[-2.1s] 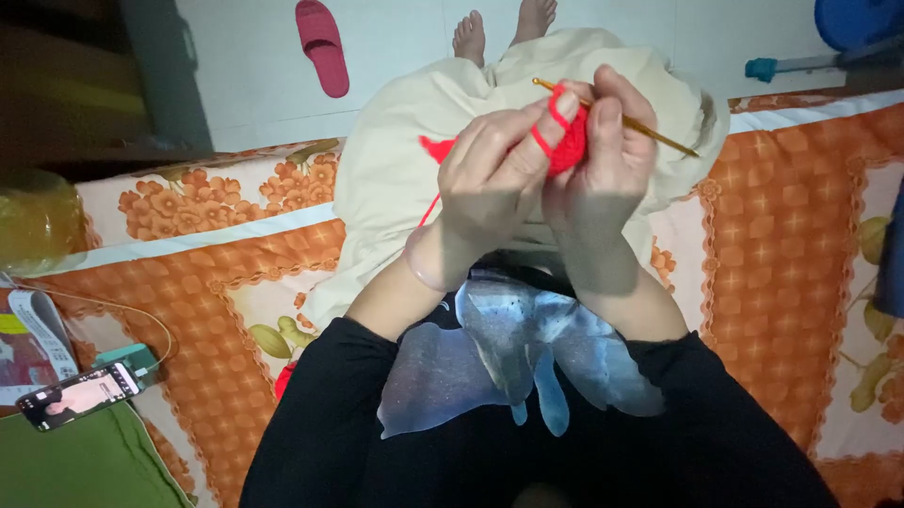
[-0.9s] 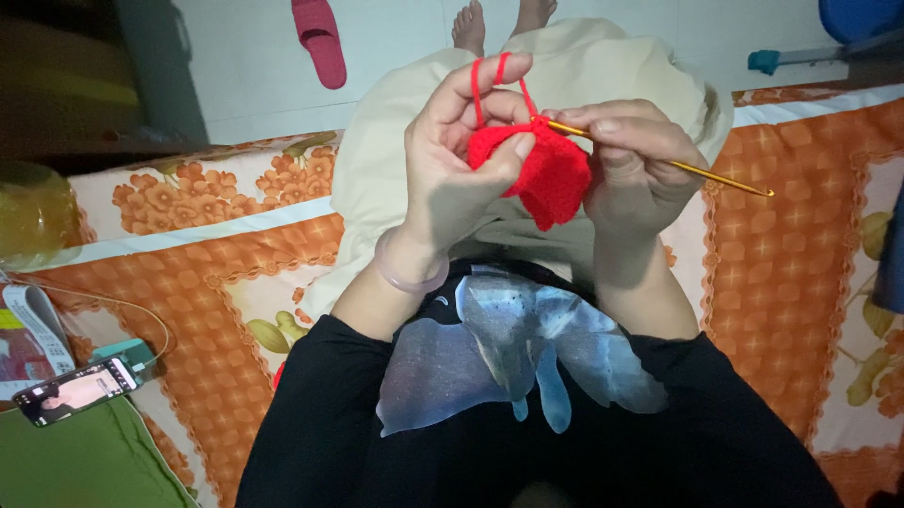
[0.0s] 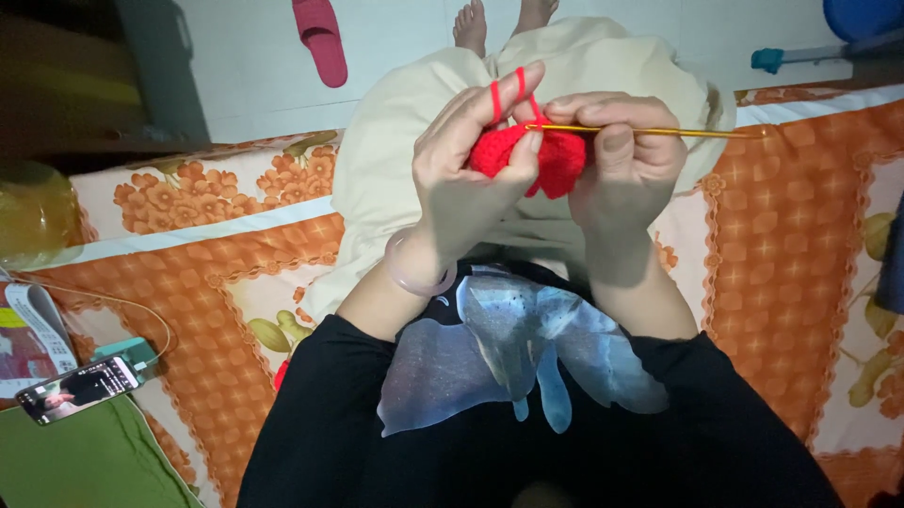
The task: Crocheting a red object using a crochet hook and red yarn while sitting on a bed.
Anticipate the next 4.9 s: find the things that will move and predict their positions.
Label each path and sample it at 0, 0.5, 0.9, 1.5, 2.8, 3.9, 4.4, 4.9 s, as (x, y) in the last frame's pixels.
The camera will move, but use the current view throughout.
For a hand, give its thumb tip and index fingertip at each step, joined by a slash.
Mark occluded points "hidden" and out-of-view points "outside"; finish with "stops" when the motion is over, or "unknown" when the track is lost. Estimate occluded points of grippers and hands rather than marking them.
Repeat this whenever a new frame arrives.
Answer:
red crochet piece: (537, 157) (552, 165) (553, 169) (543, 163) (544, 154) (553, 164) (578, 172) (582, 181)
gold crochet hook: (638, 131) (654, 109) (667, 103) (689, 141) (654, 159) (649, 112) (687, 97) (677, 96)
left hand: (530, 126)/(530, 70) (533, 136)/(538, 72) (529, 129)/(534, 78) (525, 126)/(529, 79) (528, 116)/(519, 64) (542, 125)/(549, 81) (498, 131)/(486, 151) (522, 177)/(508, 175)
right hand: (614, 127)/(589, 118) (635, 104)/(606, 109) (646, 101)/(614, 110) (634, 133)/(598, 125) (624, 146)/(598, 125) (610, 104)/(585, 105) (630, 105)/(606, 114) (636, 108)/(617, 119)

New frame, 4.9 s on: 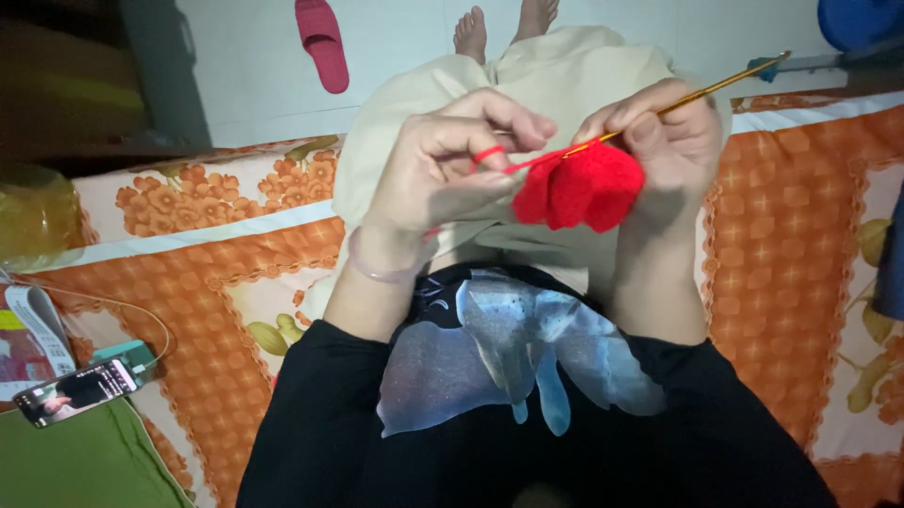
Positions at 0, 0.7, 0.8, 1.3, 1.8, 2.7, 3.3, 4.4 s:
red crochet piece: (582, 186) (583, 153) (587, 154) (613, 135) (613, 142) (602, 147) (580, 159) (581, 168)
gold crochet hook: (675, 104) (682, 132) (685, 136) (723, 152) (731, 158) (721, 152) (693, 151) (659, 99)
left hand: (524, 182)/(510, 180) (565, 136)/(561, 100) (565, 141)/(569, 116) (520, 108)/(519, 108) (496, 144)/(504, 80) (521, 125)/(517, 153) (557, 117)/(548, 65) (559, 134)/(517, 53)
right hand: (635, 116)/(617, 126) (652, 116)/(634, 101) (655, 114)/(637, 99) (683, 120)/(667, 109) (681, 123)/(668, 111) (672, 121)/(657, 111) (639, 128)/(624, 118) (663, 99)/(644, 90)

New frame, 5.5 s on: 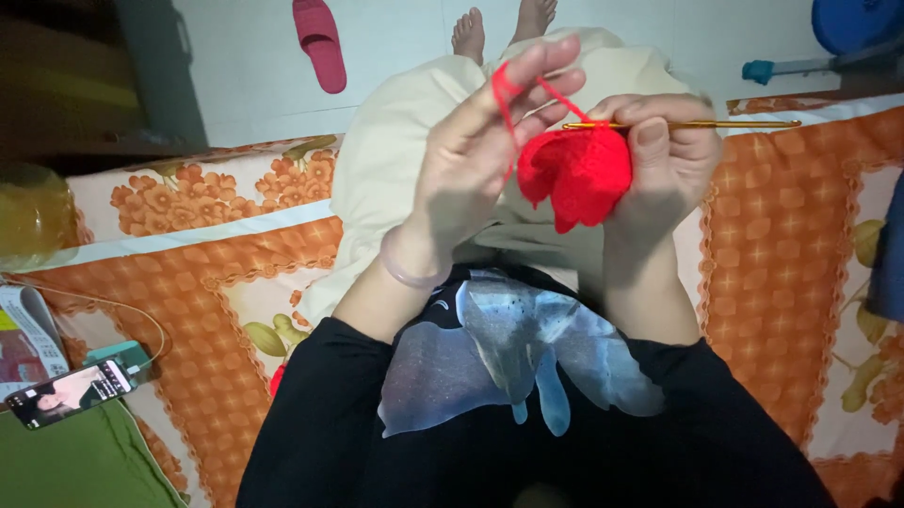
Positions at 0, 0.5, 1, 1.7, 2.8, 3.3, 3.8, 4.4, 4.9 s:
red crochet piece: (576, 171) (581, 166) (573, 181) (562, 174) (555, 183) (551, 182) (545, 181) (542, 180) (533, 189)
gold crochet hook: (681, 124) (688, 144) (629, 105) (656, 115) (599, 124) (611, 122) (631, 158) (658, 173) (674, 176)
left hand: (514, 143)/(543, 59) (573, 140)/(554, 91) (565, 132)/(526, 69) (559, 143)/(531, 55) (551, 119)/(529, 97) (554, 127)/(509, 66) (557, 150)/(508, 36) (547, 150)/(514, 46) (542, 160)/(543, 49)
right hand: (649, 119)/(626, 119) (646, 123)/(631, 117) (638, 105)/(613, 102) (629, 109)/(604, 113) (596, 118)/(578, 96) (609, 117)/(597, 102) (594, 151)/(588, 137) (614, 160)/(597, 157) (644, 167)/(606, 162)

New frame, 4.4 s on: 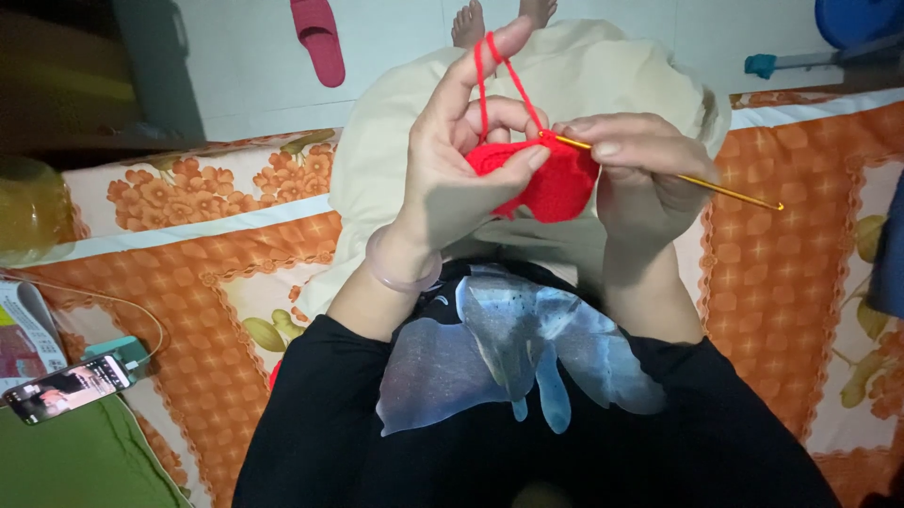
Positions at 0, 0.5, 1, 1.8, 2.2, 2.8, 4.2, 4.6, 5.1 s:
red crochet piece: (542, 176) (533, 186) (540, 180) (524, 214) (538, 250) (538, 266) (521, 274) (522, 267) (525, 260)
gold crochet hook: (661, 169) (678, 173) (657, 194) (686, 218) (637, 253) (633, 274) (681, 276) (685, 224) (668, 212)
left hand: (547, 146)/(515, 39) (543, 156)/(544, 43) (547, 131)/(530, 32) (542, 182)/(544, 92) (552, 223)/(527, 121) (544, 239)/(513, 149) (541, 244)/(555, 175) (543, 244)/(566, 180) (546, 234)/(562, 172)
right hand: (616, 156)/(599, 153) (647, 164)/(608, 159) (619, 161)/(592, 172) (629, 199)/(607, 203) (602, 238)/(593, 229) (593, 248)/(583, 239) (632, 262)/(609, 252) (635, 229)/(614, 220) (633, 209)/(619, 206)

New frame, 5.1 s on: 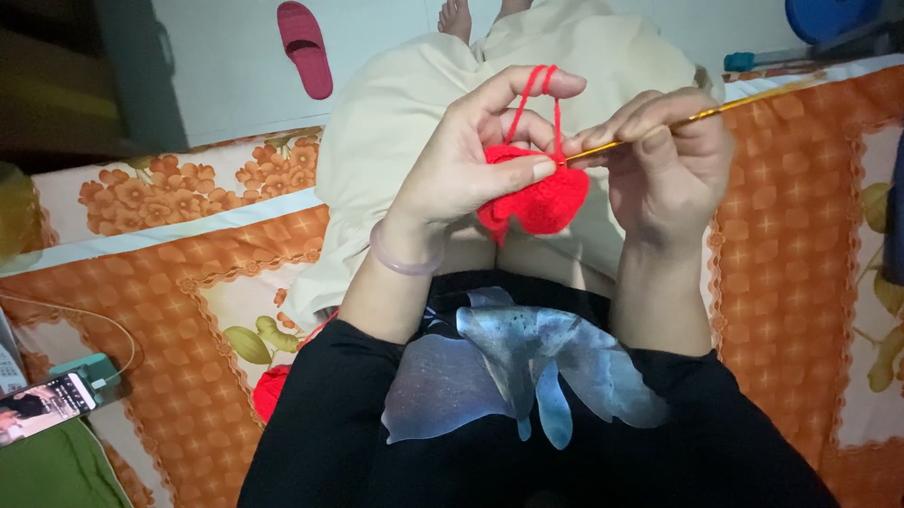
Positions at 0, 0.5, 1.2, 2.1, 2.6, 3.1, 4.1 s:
red crochet piece: (534, 195) (536, 197) (526, 212) (575, 180) (567, 195) (566, 198) (568, 188)
gold crochet hook: (684, 123) (699, 194) (671, 213) (679, 132) (673, 146) (679, 151) (708, 171)
left hand: (556, 163)/(568, 93) (558, 168)/(569, 96) (552, 189)/(581, 113) (565, 149)/(572, 68) (571, 155)/(570, 65) (565, 163)/(570, 70) (548, 149)/(564, 85)
right hand: (647, 122)/(630, 128) (639, 179)/(612, 175) (659, 217)/(604, 216) (658, 127)/(634, 130) (653, 142)/(628, 145) (652, 147)/(630, 151) (654, 162)/(620, 157)

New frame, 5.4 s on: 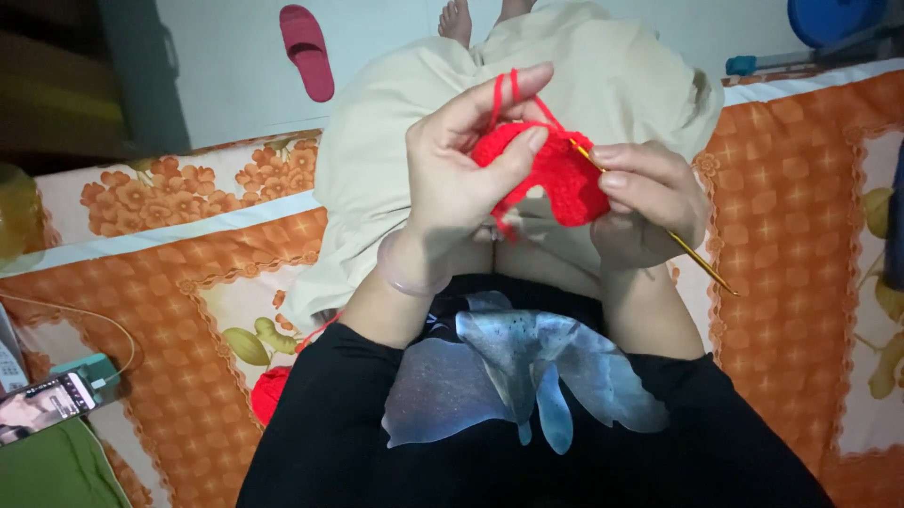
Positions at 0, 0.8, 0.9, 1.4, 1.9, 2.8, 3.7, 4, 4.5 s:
red crochet piece: (548, 169) (550, 184) (552, 186) (567, 196) (576, 203) (574, 196) (555, 179) (552, 185) (536, 199)
gold crochet hook: (651, 214) (639, 189) (642, 189) (667, 168) (673, 164) (634, 133) (653, 173) (674, 179) (675, 189)
left hand: (543, 132)/(537, 73) (551, 144)/(559, 91) (550, 141)/(561, 88) (555, 154)/(574, 106) (567, 168)/(568, 98) (567, 139)/(549, 93) (573, 158)/(546, 58) (565, 159)/(555, 60) (542, 169)/(570, 81)
right hand: (624, 201)/(605, 182) (595, 173)/(601, 163) (591, 168)/(605, 161) (618, 156)/(602, 145) (623, 159)/(606, 151) (630, 133)/(619, 114) (613, 157)/(607, 143) (625, 165)/(612, 156) (621, 175)/(605, 175)

